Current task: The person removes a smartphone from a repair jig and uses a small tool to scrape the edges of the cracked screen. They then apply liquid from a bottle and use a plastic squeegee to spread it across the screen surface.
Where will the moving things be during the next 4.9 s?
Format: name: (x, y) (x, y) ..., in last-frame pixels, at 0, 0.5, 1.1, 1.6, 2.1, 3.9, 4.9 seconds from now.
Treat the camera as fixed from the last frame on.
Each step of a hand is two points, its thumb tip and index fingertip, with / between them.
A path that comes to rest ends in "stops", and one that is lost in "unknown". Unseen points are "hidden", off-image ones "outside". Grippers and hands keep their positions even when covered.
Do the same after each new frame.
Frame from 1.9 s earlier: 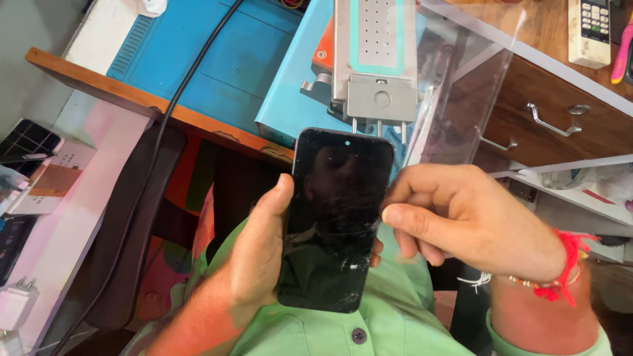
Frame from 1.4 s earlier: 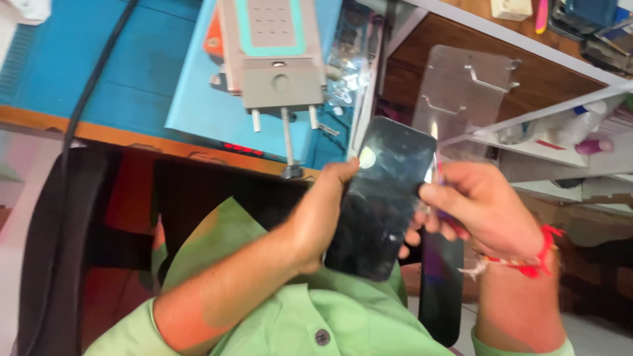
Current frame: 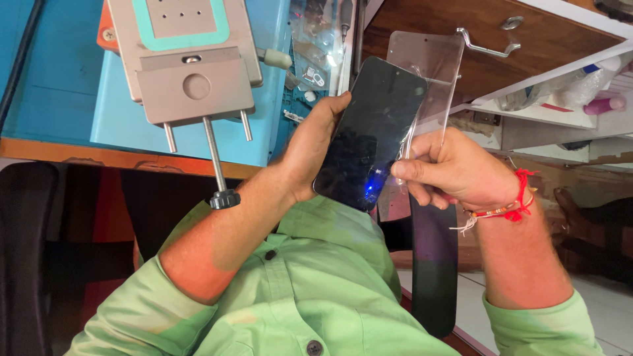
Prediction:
black smartphone with cracked screen: (370, 133) (371, 134) (370, 135) (368, 135) (370, 137) (347, 119) (346, 122)
clear plastic sheet: (418, 117) (413, 121) (410, 122) (409, 123) (409, 123) (367, 107) (368, 117)
clear plastic bottle: hidden hidden hidden hidden hidden outside (494, 77)
left hand: (348, 96)/(390, 111) (347, 97)/(390, 110) (348, 99)/(390, 115) (348, 101)/(394, 117) (348, 102)/(390, 117) (317, 86)/(382, 95) (315, 89)/(375, 90)
right hand: (397, 167)/(407, 185) (394, 174)/(410, 191) (394, 178)/(408, 192) (392, 177)/(399, 190) (396, 182)/(403, 192) outside (461, 86)/(448, 85)

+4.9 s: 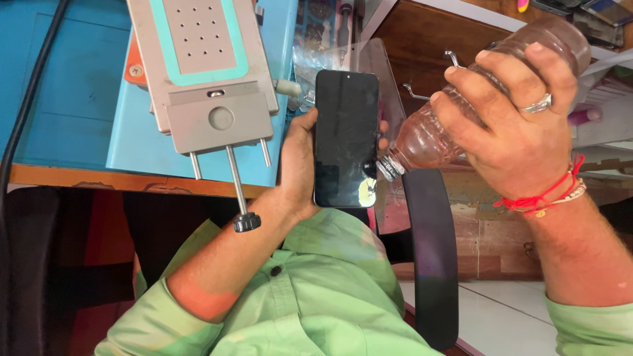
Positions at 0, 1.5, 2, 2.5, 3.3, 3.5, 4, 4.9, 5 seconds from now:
black smartphone with cracked screen: (346, 138) (345, 137) (349, 139) (354, 139) (358, 144) (360, 144) (360, 147) stops
clear plastic sheet: (368, 133) (363, 129) (369, 129) (385, 129) (391, 133) (394, 133) (391, 136) (388, 140) (387, 140)
clear plastic bottle: (487, 96) (499, 4) hidden hidden hidden hidden hidden hidden hidden
left hand: (316, 108)/(374, 108) (314, 105)/(373, 107) (318, 105)/(378, 111) (325, 107)/(381, 113) (330, 112)/(387, 122) (332, 112)/(389, 125) (333, 114)/(389, 129) stops
right hand: (455, 104)/(443, 104) (457, 4)/outside (443, 5)/outside (395, 162)/(392, 173) (393, 171)/(391, 180) (392, 174)/(392, 183) (392, 181)/(393, 192) (392, 187)/(395, 198) (390, 188)/(392, 198)

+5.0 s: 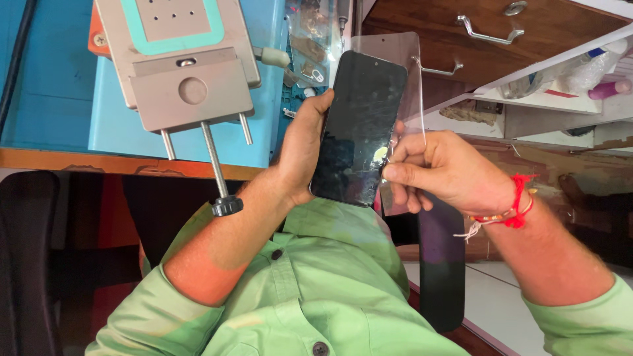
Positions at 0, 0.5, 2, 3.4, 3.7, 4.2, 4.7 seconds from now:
left hand: (331, 94)/(387, 107) (331, 95)/(388, 105) (339, 95)/(391, 116) stops
right hand: (391, 169)/(393, 181) (391, 172)/(393, 184) (392, 184)/(391, 190) (396, 184)/(397, 188) (391, 184)/(392, 189) (393, 185)/(394, 194) (393, 185)/(400, 196)

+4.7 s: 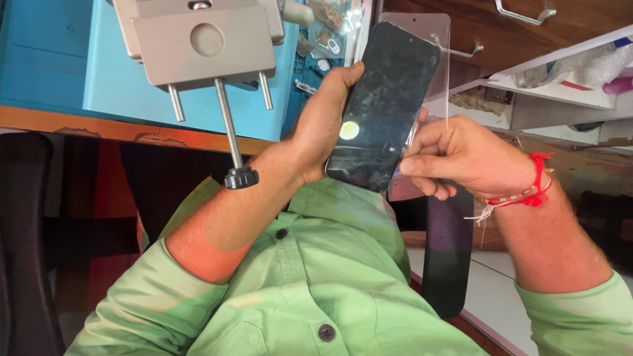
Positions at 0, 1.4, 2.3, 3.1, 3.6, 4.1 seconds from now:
black smartphone with cracked screen: (382, 107) (417, 172) (369, 72) (358, 73) stops
clear plastic sheet: (413, 103) (458, 160) (409, 81) (400, 72) stops
small metal blade: hidden hidden hidden (424, 133) (413, 139) (409, 136)
left hand: (359, 66)/(414, 93) (407, 127)/(460, 159) (322, 37)/(398, 34) (317, 43)/(390, 29) (315, 46)/(385, 27) (314, 45)/(379, 26)
right hand: (408, 165)/(414, 178) (437, 66)/(441, 45) (417, 56)/(410, 59) (428, 141)/(432, 130) (418, 148)/(423, 134) (418, 148)/(421, 133)

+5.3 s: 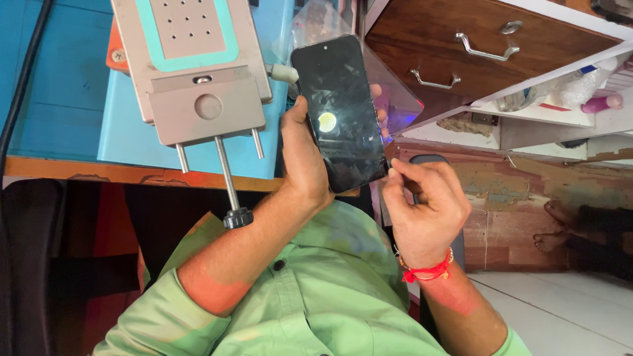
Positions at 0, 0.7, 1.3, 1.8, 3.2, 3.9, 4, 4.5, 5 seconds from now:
black smartphone with cracked screen: (339, 114) (341, 114) (343, 114) (346, 114) (362, 123) (359, 122) (358, 122) (355, 120) (350, 117)
clear plastic sheet: (375, 113) (378, 114) (382, 115) (384, 117) (397, 121) (393, 121) (393, 121) (389, 119) (387, 116)
small metal blade: (390, 164) (394, 164) (394, 165) (394, 166) (402, 182) (400, 184) (399, 183) (396, 181) (396, 177)
left hand: (304, 96)/(367, 83) (304, 95)/(369, 83) (307, 94)/(371, 83) (310, 95)/(372, 86) (329, 92)/(390, 89) (325, 94)/(386, 87) (324, 94)/(386, 87) (319, 93)/(380, 89) (313, 94)/(373, 87)
right hand: (394, 173)/(399, 160) (399, 173)/(401, 161) (401, 173)/(404, 160) (403, 173)/(403, 161) (411, 182)/(411, 174) (408, 189)/(413, 177) (409, 189)/(412, 177) (405, 188)/(408, 177) (402, 187)/(406, 174)

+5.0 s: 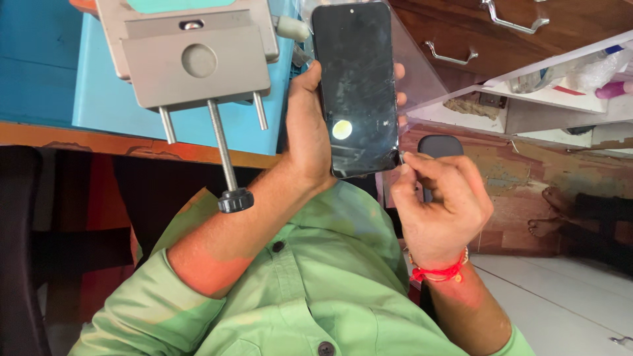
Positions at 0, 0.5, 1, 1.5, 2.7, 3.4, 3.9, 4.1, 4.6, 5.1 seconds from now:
black smartphone with cracked screen: (356, 89) (352, 86) (348, 85) stops
clear plastic sheet: (397, 90) (394, 86) (390, 83) (388, 81) stops
small metal blade: (403, 158) (401, 153) (399, 150) (399, 147) (397, 141) (399, 148) (399, 148) (398, 146) stops
left hand: (316, 62)/(383, 55) (310, 62)/(380, 55) (305, 59)/(374, 53) (304, 58)/(372, 50) (303, 60)/(376, 57) stops
right hand: (408, 168)/(414, 155) (408, 165)/(410, 155) (404, 161)/(409, 147) (404, 158)/(409, 146) (400, 152)/(408, 139) (406, 159)/(411, 149) (405, 158)/(410, 146) (403, 157)/(408, 145) (400, 154)/(407, 142) (399, 151)/(405, 139)

